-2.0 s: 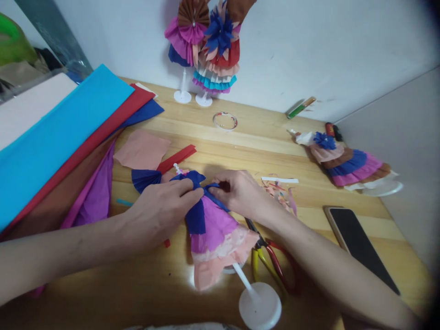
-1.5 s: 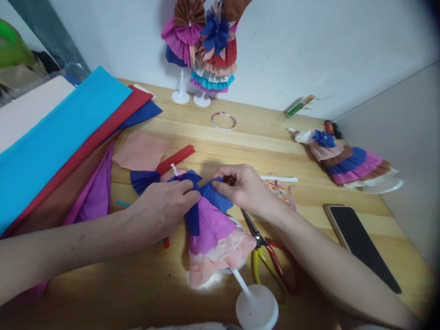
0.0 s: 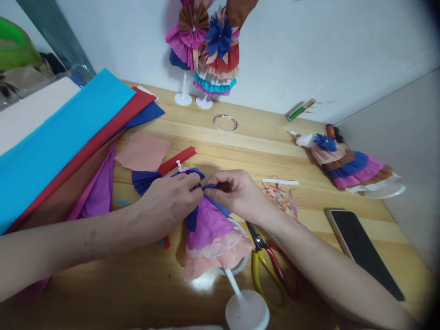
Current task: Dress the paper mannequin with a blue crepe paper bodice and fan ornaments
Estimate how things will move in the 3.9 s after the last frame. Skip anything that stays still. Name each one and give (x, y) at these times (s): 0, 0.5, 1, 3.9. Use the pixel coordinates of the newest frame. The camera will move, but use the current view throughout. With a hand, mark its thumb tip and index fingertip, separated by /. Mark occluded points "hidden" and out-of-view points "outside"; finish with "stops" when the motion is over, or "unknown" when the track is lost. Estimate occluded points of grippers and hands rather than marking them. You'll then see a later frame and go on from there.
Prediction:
left hand: (190, 195)/(193, 203) (193, 188)/(197, 193) (174, 205)/(191, 205) unknown
right hand: (204, 193)/(205, 198) (205, 193)/(201, 198) (204, 192)/(202, 198) (210, 204)/(205, 208)

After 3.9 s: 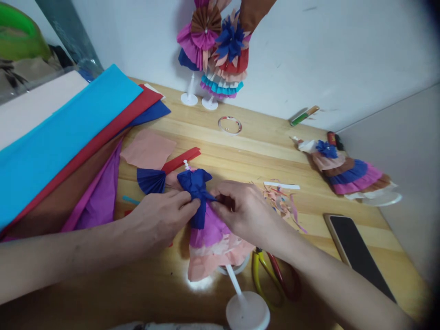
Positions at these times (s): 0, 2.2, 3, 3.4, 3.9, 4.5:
mannequin in blue, magenta and peach paper dress: (209, 225) (212, 228) (211, 226) (210, 226) (211, 228) (218, 231)
right hand: (215, 203)/(209, 208) (223, 203)/(210, 207) (212, 198)/(198, 198) (215, 194)/(202, 195) (210, 196)/(206, 196) (219, 193)/(224, 198)

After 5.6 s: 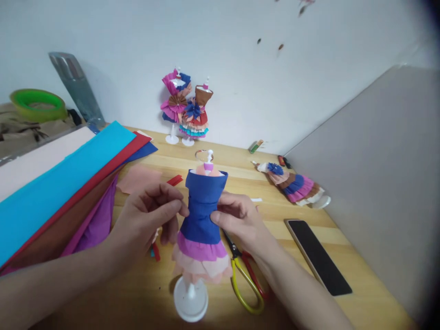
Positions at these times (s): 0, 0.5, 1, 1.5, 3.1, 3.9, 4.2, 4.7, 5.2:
mannequin in blue, magenta and peach paper dress: (201, 229) (205, 194) (206, 190) (207, 203) (195, 195) (181, 211) (185, 214) (190, 214) (194, 211)
left hand: (190, 200)/(179, 204) (206, 207)/(206, 173) (209, 191)/(209, 176) (202, 167)/(206, 175) (196, 169)/(204, 165) (184, 168)/(204, 178) (188, 173)/(205, 184) (195, 180)/(204, 186) (206, 187)/(207, 188)
right hand: (207, 214)/(203, 215) (207, 201)/(197, 190) (211, 195)/(206, 175) (222, 176)/(214, 176) (213, 183)/(212, 173) (199, 196)/(203, 193) (208, 190)/(216, 202) (209, 187)/(217, 199) (208, 187)/(221, 198)

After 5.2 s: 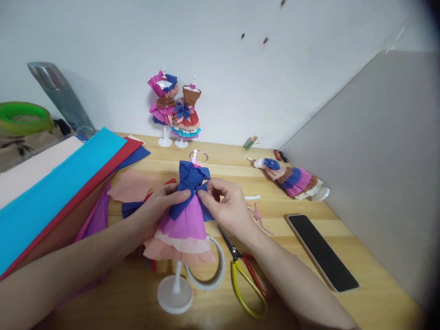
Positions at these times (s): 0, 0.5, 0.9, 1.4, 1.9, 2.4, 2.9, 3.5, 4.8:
left hand: (196, 192)/(199, 192) (193, 191)/(195, 190) (192, 188)/(192, 187) (195, 192)/(197, 189) (195, 189)/(195, 187) (199, 195)/(196, 188) (199, 196)/(197, 187) (200, 195)/(197, 188) (203, 206)/(197, 195)
right hand: (199, 192)/(213, 202) (200, 189)/(213, 198) (206, 188)/(214, 199) (202, 192)/(213, 205) (205, 194)/(211, 204) (204, 197)/(212, 210) (207, 198)/(207, 186) (200, 198)/(209, 195) (195, 195)/(207, 203)

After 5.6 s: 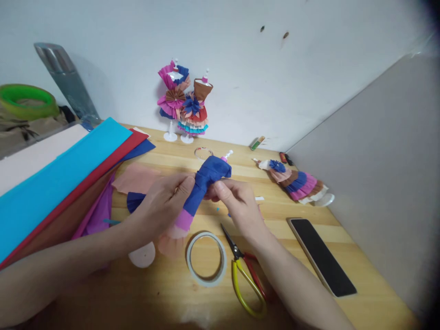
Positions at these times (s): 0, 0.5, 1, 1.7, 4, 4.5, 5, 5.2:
mannequin in blue, magenta and peach paper dress: (188, 211) (201, 211) (201, 213) (217, 215) (195, 224) stops
left hand: (198, 177)/(202, 198) (199, 177)/(196, 190) (203, 186)/(195, 196) (207, 212)/(199, 216) unknown
right hand: (211, 181)/(207, 201) (208, 182)/(206, 192) (208, 182)/(203, 189) (233, 182)/(219, 187) (219, 183)/(210, 201) (207, 194)/(201, 197) (199, 191)/(211, 203) (203, 192)/(213, 205)

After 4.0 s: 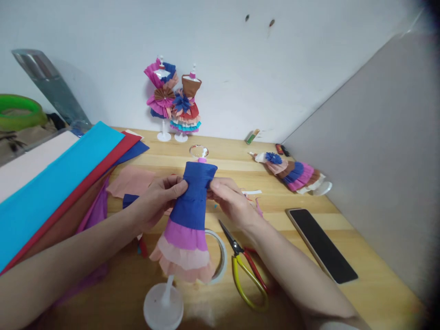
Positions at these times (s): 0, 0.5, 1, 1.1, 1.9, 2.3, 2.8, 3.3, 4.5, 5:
mannequin in blue, magenta and peach paper dress: (188, 224) (191, 223) (191, 222) (191, 224) (176, 226) (176, 227) (175, 227) (174, 225) (182, 228) (187, 230)
right hand: (209, 181)/(204, 200) (198, 193)/(193, 196) (190, 191)/(205, 201) (194, 191)/(206, 203) (217, 177)/(215, 182) (216, 179)/(214, 183) (223, 178)/(223, 185) (224, 181)/(222, 174) (213, 192)/(209, 190) (213, 189)/(213, 185)

